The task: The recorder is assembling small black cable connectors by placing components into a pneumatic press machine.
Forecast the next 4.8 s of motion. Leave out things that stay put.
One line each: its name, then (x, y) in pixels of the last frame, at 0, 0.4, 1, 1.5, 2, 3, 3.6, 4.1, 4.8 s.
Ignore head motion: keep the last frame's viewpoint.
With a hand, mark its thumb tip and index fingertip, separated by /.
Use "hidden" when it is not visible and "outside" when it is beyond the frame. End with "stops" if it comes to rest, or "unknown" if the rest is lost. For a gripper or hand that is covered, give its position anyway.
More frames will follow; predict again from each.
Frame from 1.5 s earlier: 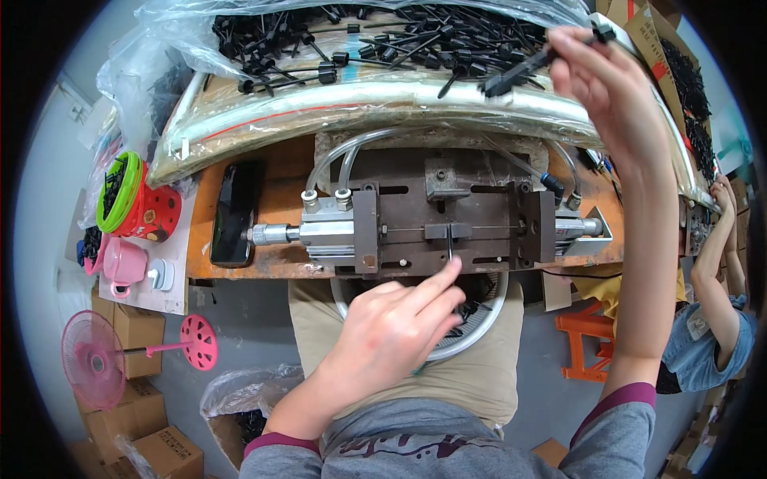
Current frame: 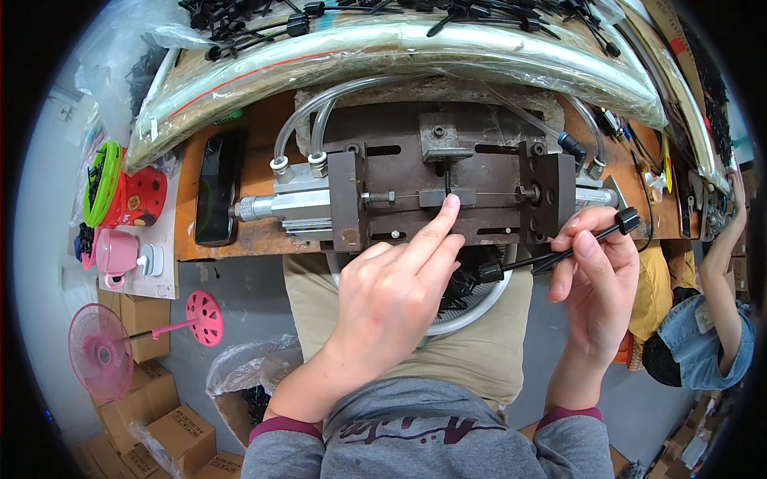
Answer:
black cable tie connector: (448, 198) (453, 251) hidden hidden hidden hidden hidden hidden hidden
black cable tie connector: (525, 265) (505, 307) (483, 297) (484, 302) (451, 241) (450, 200) hidden hidden hidden
black cable tie connector: (581, 244) (576, 237) (542, 264) (533, 273) (559, 278) (495, 245) (451, 196) (450, 228) hidden
left hand: (448, 274)/(456, 244) (470, 362)/(482, 336) (461, 370)/(463, 346) (457, 367)/(457, 344) (451, 319)/(451, 293) (452, 281)/(452, 260) (458, 357)/(446, 317) (449, 367)/(438, 336) (443, 371)/(433, 344)
right hand: (579, 236)/(570, 222) (600, 215)/(566, 209) (521, 262)/(498, 249) (502, 277)/(490, 276) (518, 274)/(518, 237) (476, 304)/(493, 285) (453, 264)/(460, 250) (518, 61)/(520, 23) (507, 21)/(500, 0)

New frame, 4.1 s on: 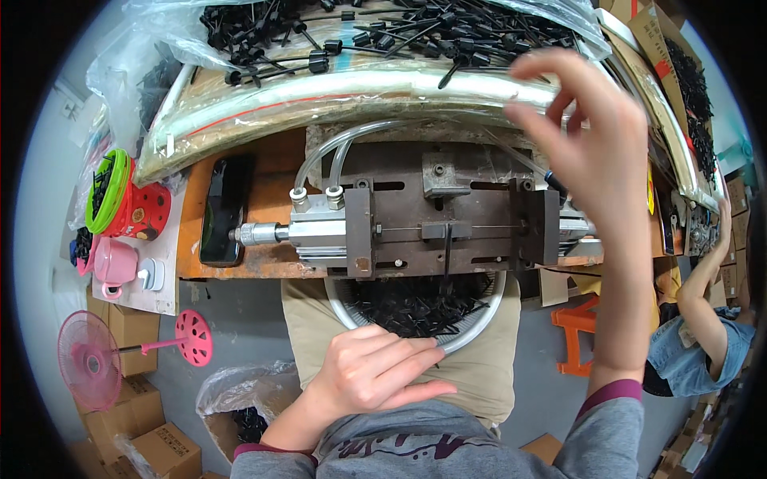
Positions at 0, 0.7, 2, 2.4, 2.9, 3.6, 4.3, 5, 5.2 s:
bunch of black cable tie connectors: hidden (490, 50) (547, 1) (516, 271) (546, 292) (540, 312) (562, 281) (499, 321) (494, 332)
black cable tie connector: hidden hidden hidden hidden hidden hidden (447, 233) (448, 249) hidden
left hand: (446, 383)/(437, 354) (440, 388)/(431, 363) (442, 395)/(438, 345) (452, 349)/(457, 307) (444, 305)/(446, 283) (484, 365)/(495, 317) (445, 298)/(445, 280) (498, 370)/(496, 326) (491, 377)/(486, 337)
right hand: (513, 109)/(517, 75) (503, 64)/(498, 43) outside (486, 252)/(483, 253) (547, 261)/(535, 272) (541, 291)/(531, 300) (560, 288)/(555, 264) (480, 334)/(487, 304) (476, 335)/(477, 305)

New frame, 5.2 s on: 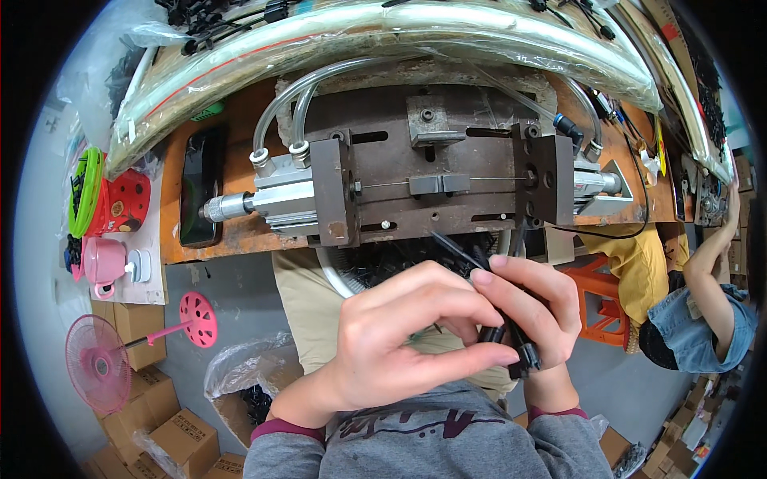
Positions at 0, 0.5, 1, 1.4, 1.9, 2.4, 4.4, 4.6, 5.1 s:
bunch of black cable tie connectors: (501, 305) (572, 259) (571, 268) (522, 280) (501, 263) (563, 276) (550, 263) (519, 253) hidden
black cable tie connector: hidden (451, 227) (440, 185) (440, 200) hidden hidden hidden hidden hidden
left hand: (497, 358)/(491, 313) (462, 301)/(458, 261) (447, 256)/(446, 231) (487, 345)/(494, 294) (483, 339)/(488, 299) (437, 263)/(445, 236) (472, 294)/(476, 251) (481, 337)/(496, 301) (394, 271)/(415, 263)
right hand: (480, 306)/(479, 273) (562, 255)/(573, 243) (542, 264)/(559, 249) (504, 282)/(516, 250) (492, 274)/(498, 245) (535, 255)/(556, 244) (523, 269)/(545, 270) (488, 276)/(510, 269) (517, 275)/(536, 220)

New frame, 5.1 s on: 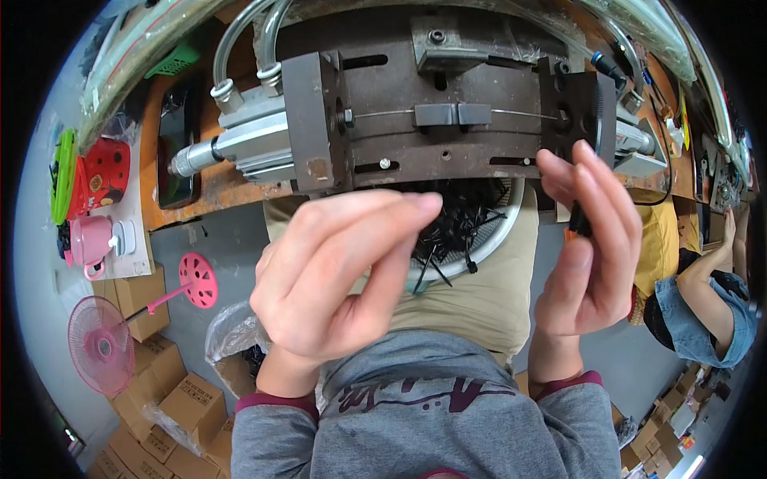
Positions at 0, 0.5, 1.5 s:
black cable tie connector: (590, 174) (478, 166) (464, 127)
left hand: (394, 223)/(421, 213) (390, 247)/(385, 242) outside
right hand: (550, 235)/(576, 168) (470, 231)/(480, 203) (475, 182)/(477, 169)

